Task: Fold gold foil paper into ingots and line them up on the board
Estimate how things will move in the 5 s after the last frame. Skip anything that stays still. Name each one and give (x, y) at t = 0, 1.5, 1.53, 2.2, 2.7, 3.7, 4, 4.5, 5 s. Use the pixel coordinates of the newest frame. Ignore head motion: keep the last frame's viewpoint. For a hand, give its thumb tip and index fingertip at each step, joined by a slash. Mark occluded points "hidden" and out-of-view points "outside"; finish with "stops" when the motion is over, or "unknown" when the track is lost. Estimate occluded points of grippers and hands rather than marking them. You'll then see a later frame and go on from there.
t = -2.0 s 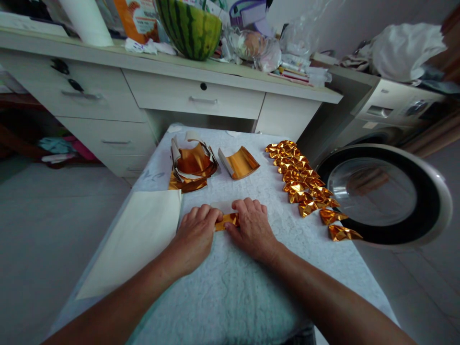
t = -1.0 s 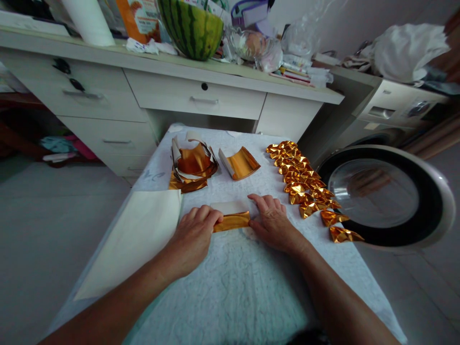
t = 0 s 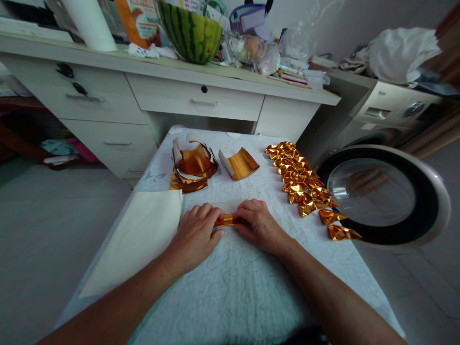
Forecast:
left hand: (222, 229)/(222, 222) (221, 229)/(221, 224) (221, 229)/(221, 224) (219, 225)/(218, 231) (222, 225)/(223, 228) (211, 217)/(217, 224) (213, 217)/(216, 222) (209, 226)/(219, 227) (231, 234)/(228, 235)
right hand: (235, 226)/(233, 223) (241, 226)/(235, 223) (242, 226)/(235, 222) (236, 224)/(233, 224) (236, 224)/(236, 226) (247, 232)/(238, 231) (239, 231)/(233, 228) (243, 232)/(235, 235) (239, 232)/(240, 233)

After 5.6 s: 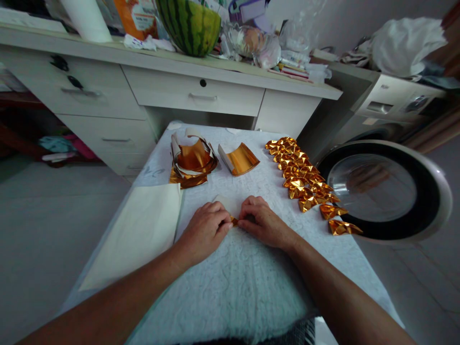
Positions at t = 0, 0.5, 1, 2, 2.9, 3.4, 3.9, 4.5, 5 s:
left hand: (230, 224)/(228, 230) (229, 221)/(228, 231) (227, 223)/(226, 231) (229, 223)/(236, 223) (228, 224)/(236, 221) (225, 225)/(236, 221) (224, 226)/(236, 221) (217, 214)/(226, 209) (215, 213)/(223, 206)
right hand: (239, 223)/(241, 225) (238, 221)/(241, 225) (238, 220)/(240, 224) (238, 220)/(240, 224) (231, 219)/(237, 196) (243, 221)/(240, 190) (251, 219)/(245, 187) (237, 226)/(235, 224) (247, 217)/(239, 220)

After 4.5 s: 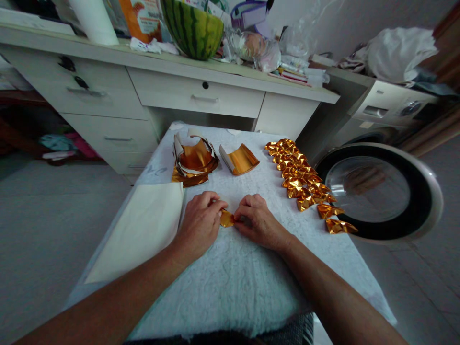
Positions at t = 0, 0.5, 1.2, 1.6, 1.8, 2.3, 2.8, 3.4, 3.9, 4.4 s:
gold foil paper sheet with white back: (228, 218) (229, 215) (234, 222) (237, 220) (236, 220) (236, 223) (238, 223) (238, 221) (240, 220) (242, 216)
left hand: (218, 212)/(227, 208) (216, 211)/(224, 205) (220, 222)/(230, 217) (222, 223)/(231, 219) (222, 223)/(231, 220) (223, 224)/(232, 222) (225, 226)/(233, 225) (226, 225)/(233, 226) (227, 225)/(234, 224) (230, 228)/(239, 223)
right hand: (237, 224)/(236, 222) (247, 215)/(240, 218) (250, 214)/(243, 203) (257, 204)/(255, 211) (255, 213)/(253, 211) (245, 215)/(250, 207) (251, 205)/(254, 209) (258, 210)/(253, 209) (250, 210)/(249, 199) (247, 205)/(248, 192)

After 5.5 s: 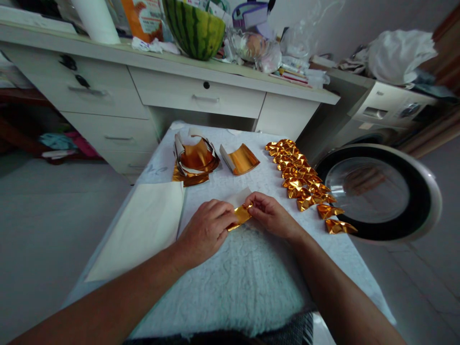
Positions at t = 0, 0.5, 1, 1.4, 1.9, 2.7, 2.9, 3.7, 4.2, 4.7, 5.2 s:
gold foil paper sheet with white back: (241, 214) (240, 216) (238, 219) (237, 216) (235, 214) (233, 215) stops
left hand: (226, 225)/(238, 224) (231, 230)/(233, 232) (233, 228)/(232, 233) (231, 224)/(231, 230) (230, 225)/(228, 229) (229, 226)/(226, 229) (228, 225)/(226, 229) (227, 224)/(226, 229) (226, 225)/(225, 229) (225, 224)/(227, 227) (224, 226)/(225, 231)
right hand: (246, 209)/(247, 210) (248, 213)/(243, 205) (249, 214)/(245, 217) (250, 224)/(242, 222) (241, 221)/(239, 224) (239, 225)/(241, 226) (239, 224)/(241, 227) (233, 224)/(237, 227) (232, 222)/(236, 226) (234, 222)/(234, 225) (233, 226)/(235, 230)

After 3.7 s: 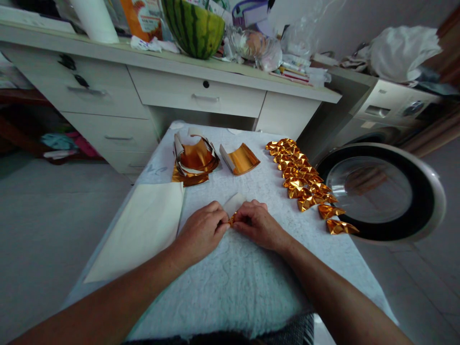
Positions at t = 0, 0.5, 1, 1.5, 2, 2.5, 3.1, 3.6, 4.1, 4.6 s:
left hand: (227, 224)/(226, 229) (226, 226)/(225, 230) (225, 224)/(226, 227) (224, 227)/(225, 231) (221, 226)/(222, 230) (220, 226)/(220, 230) (222, 226)/(233, 221) stops
right hand: (233, 225)/(237, 228) (232, 222)/(235, 227) (233, 223)/(234, 226) (233, 227)/(234, 230) (233, 224)/(235, 229) (234, 224)/(236, 229) (234, 223)/(236, 222) (234, 223)/(234, 220) (230, 224)/(230, 205) (236, 222)/(228, 197)

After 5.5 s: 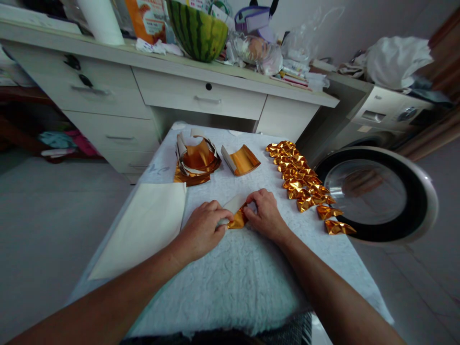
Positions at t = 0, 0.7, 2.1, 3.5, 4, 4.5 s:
gold foil paper sheet with white back: (236, 216) (236, 212) (230, 225) (229, 214) (235, 214) (237, 212)
left hand: (223, 225)/(234, 220) (226, 224)/(231, 213) (232, 213)/(231, 206) (219, 198)/(216, 203) (222, 207)/(223, 208) (225, 212)/(230, 213)
right hand: (246, 208)/(246, 205) (243, 209)/(244, 199) (238, 212)/(237, 217) (244, 211)/(248, 216) (243, 206)/(246, 205) (247, 202)/(247, 199)

